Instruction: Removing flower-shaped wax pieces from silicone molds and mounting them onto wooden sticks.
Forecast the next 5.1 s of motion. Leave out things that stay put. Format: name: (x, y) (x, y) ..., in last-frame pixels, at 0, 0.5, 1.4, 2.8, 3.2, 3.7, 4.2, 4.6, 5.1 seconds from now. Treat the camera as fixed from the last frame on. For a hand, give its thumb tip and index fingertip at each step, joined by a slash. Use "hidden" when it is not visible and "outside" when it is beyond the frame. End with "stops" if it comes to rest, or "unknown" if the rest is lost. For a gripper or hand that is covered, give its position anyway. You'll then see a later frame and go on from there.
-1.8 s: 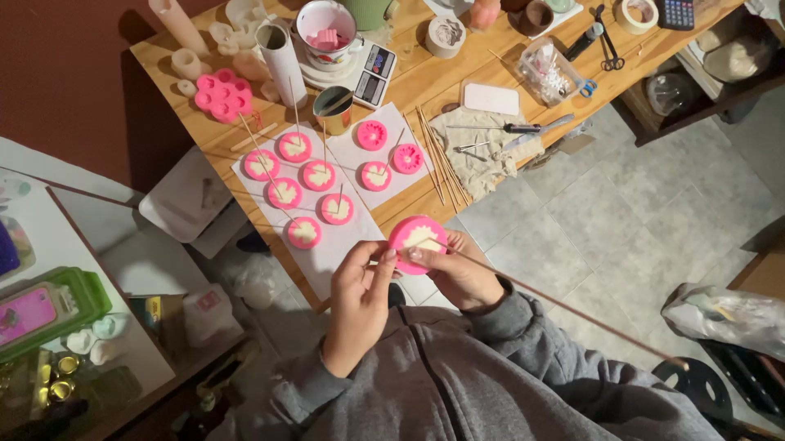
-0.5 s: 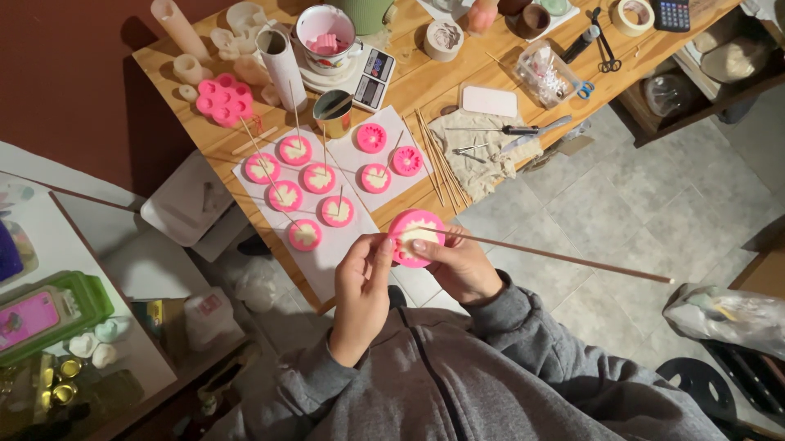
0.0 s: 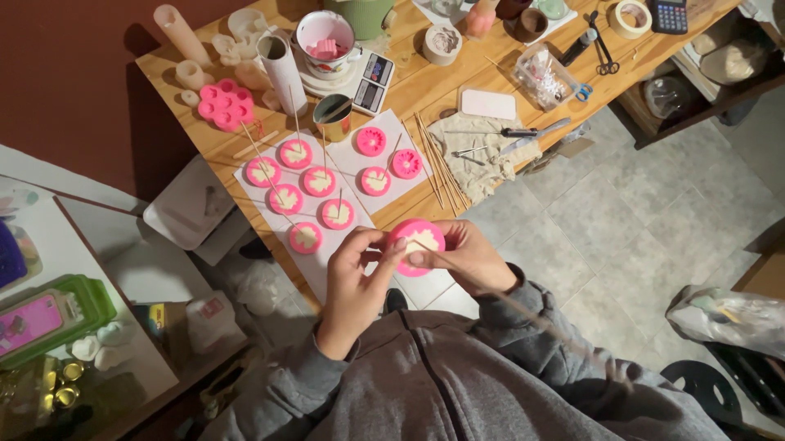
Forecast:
round pink silicone mold: (416, 246) (414, 240) (412, 242) (411, 229) (409, 235) (412, 232) (408, 239) (407, 223) (401, 211)
cream wax flower on a stick: (420, 245) (418, 239) (414, 240) (411, 228) (409, 233) (410, 232) (409, 239) (407, 223) (403, 211)
left hand: (407, 243)/(399, 242) (385, 238)/(394, 250) (386, 231)/(395, 243) (399, 217)/(393, 223) (385, 213)/(394, 227) (403, 218)/(400, 224) (387, 215)/(399, 224) (389, 212)/(389, 223) (390, 211)/(387, 209)
right hand: (407, 261)/(411, 249) (406, 250)/(405, 235) (405, 257)/(409, 233) (412, 247)/(412, 223) (413, 251)/(410, 226) (416, 238)/(411, 213) (422, 241)/(407, 212) (421, 223)/(415, 212) (419, 221)/(412, 207)

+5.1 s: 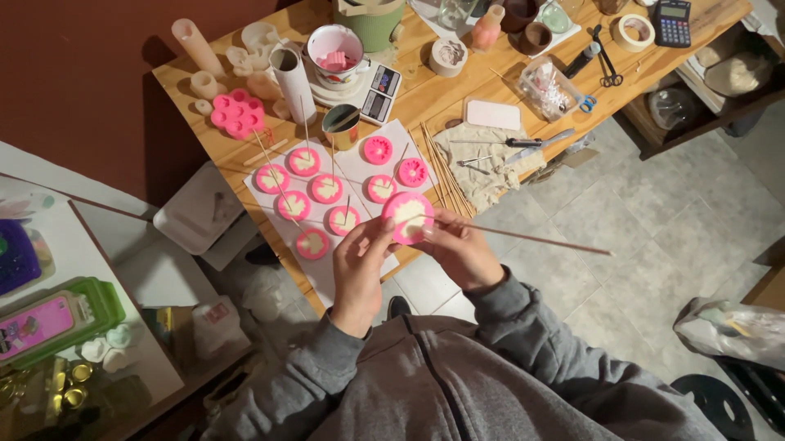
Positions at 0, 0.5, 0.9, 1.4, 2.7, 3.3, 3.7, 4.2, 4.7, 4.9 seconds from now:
round pink silicone mold: (407, 218) (407, 226) (410, 229) (411, 224) (397, 226) stops
left hand: (397, 218)/(394, 217) (383, 213)/(393, 221) (390, 228)/(393, 229) (401, 233)/(381, 218) (383, 221)/(365, 211) (380, 224)/(371, 215) (374, 223)/(368, 218) (370, 224)/(362, 222) (388, 224)/(366, 217) (380, 224)/(361, 218)
right hand: (425, 228)/(418, 215) (417, 229)/(413, 220) (422, 231)/(418, 220) (414, 231)/(413, 214) (397, 250)/(418, 224) (382, 254)/(411, 209) (389, 253)/(415, 211) (402, 245)/(423, 206) stops

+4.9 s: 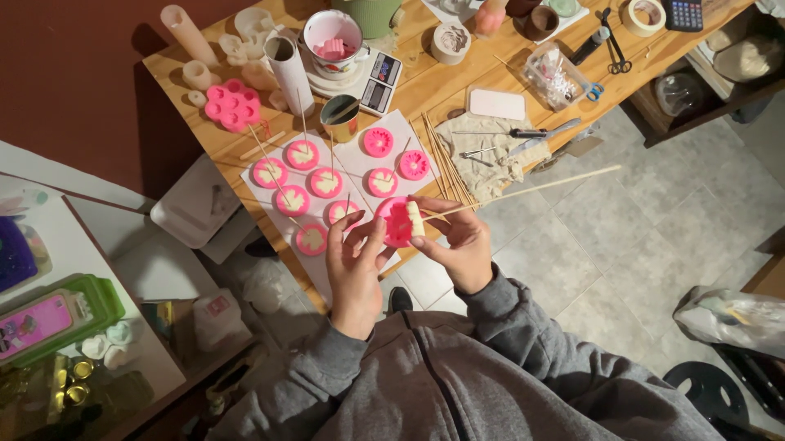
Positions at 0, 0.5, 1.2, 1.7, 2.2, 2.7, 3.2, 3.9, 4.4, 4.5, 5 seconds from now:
round pink silicone mold: (395, 222) (376, 248) (362, 262) stops
cream wax flower on a stick: (415, 219) (478, 218) (466, 232) (462, 242) (453, 260) (479, 278) (507, 229) (634, 178) (514, 113) (510, 107) (471, 119)
left hand: (380, 218)/(361, 212) (351, 251)/(348, 240) (356, 249)/(356, 243) (446, 297)/(405, 237) (464, 283)/(455, 236) (485, 303)/(475, 252) (459, 301)/(459, 286) (431, 322)/(437, 302) (508, 198)/(509, 172) (511, 153)/(512, 139) (492, 130)/(494, 123)
right hand: (404, 242)/(422, 203) (510, 213)/(454, 192) (508, 220)/(423, 202) (497, 232)/(425, 217) (485, 229)/(434, 238) (464, 317)/(497, 247) (530, 247)/(509, 224) (673, 191)/(626, 172) (550, 108)/(534, 101) (518, 104)/(507, 92) (511, 159)/(506, 133)

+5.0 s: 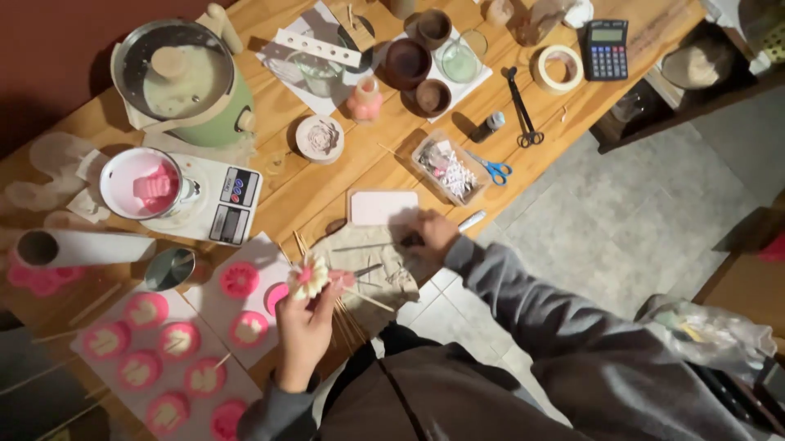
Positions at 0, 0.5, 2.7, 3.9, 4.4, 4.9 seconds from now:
cream wax flower on a stick: (308, 277) (290, 291) hidden (426, 286) (433, 287) (518, 159)
roll of masking tape: (558, 69) (558, 69) (664, 11) (663, 18) stops
black wick trimmer: (521, 108) (521, 108) (521, 108) (573, 87) (586, 83) (586, 83)
right hand: (411, 248)/(404, 218) (379, 238)/(380, 186) (655, 38)/(653, 33) (573, 112)/(570, 91) (513, 100)/(523, 68) (572, 114)/(573, 110)

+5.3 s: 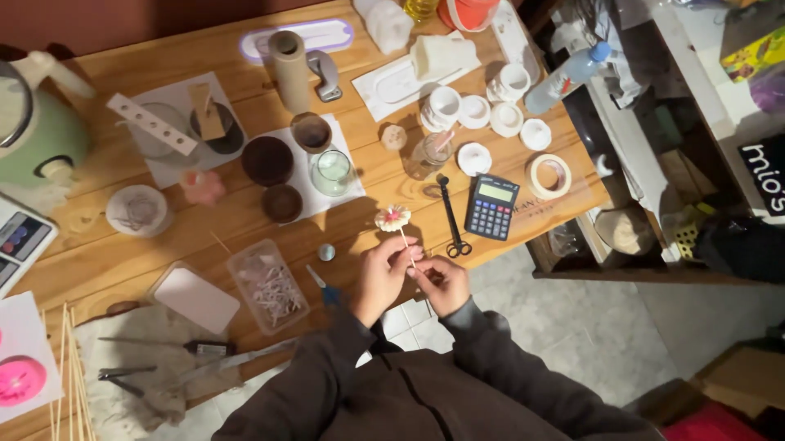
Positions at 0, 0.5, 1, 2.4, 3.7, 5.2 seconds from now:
cream wax flower on a stick: (392, 218) (382, 193) (378, 192) (363, 198) hidden hidden
left hand: (413, 251)/(418, 239) (383, 311)/(377, 301) (375, 337)/(376, 326) (336, 376)/(337, 376) outside outside
right hand: (409, 273)/(415, 270) (398, 244)/(402, 243) (398, 242)/(400, 242) (457, 221)/(453, 217) outside outside

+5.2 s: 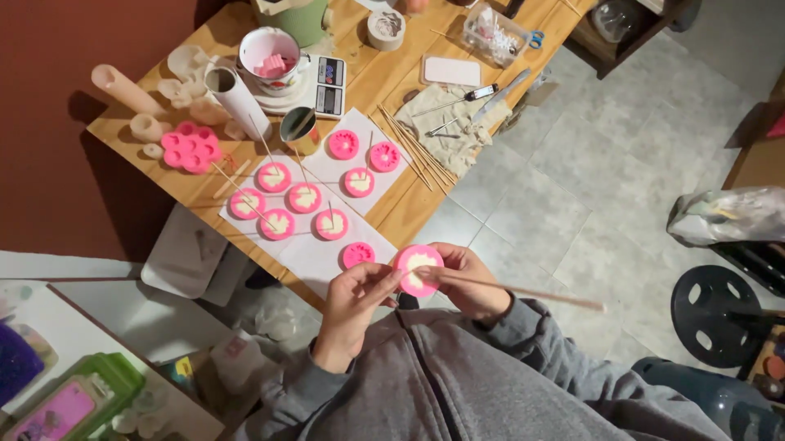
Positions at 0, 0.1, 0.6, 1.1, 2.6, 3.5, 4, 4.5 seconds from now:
round pink silicone mold with wax and stick: (420, 269) (422, 271) (420, 274) (423, 280) (418, 269) (426, 247) stops
left hand: (395, 278)/(397, 273) (405, 280)/(401, 276) (400, 280)/(401, 277) (406, 273)/(405, 282) (388, 256)/(400, 273) (416, 265)/(403, 260) (409, 257)/(409, 265) (399, 257)/(412, 268)
right hand: (424, 273)/(415, 259) (425, 273)/(418, 263) (427, 277)/(417, 265) (422, 283)/(417, 267) (423, 280)/(413, 244) (420, 262)/(420, 220) stops

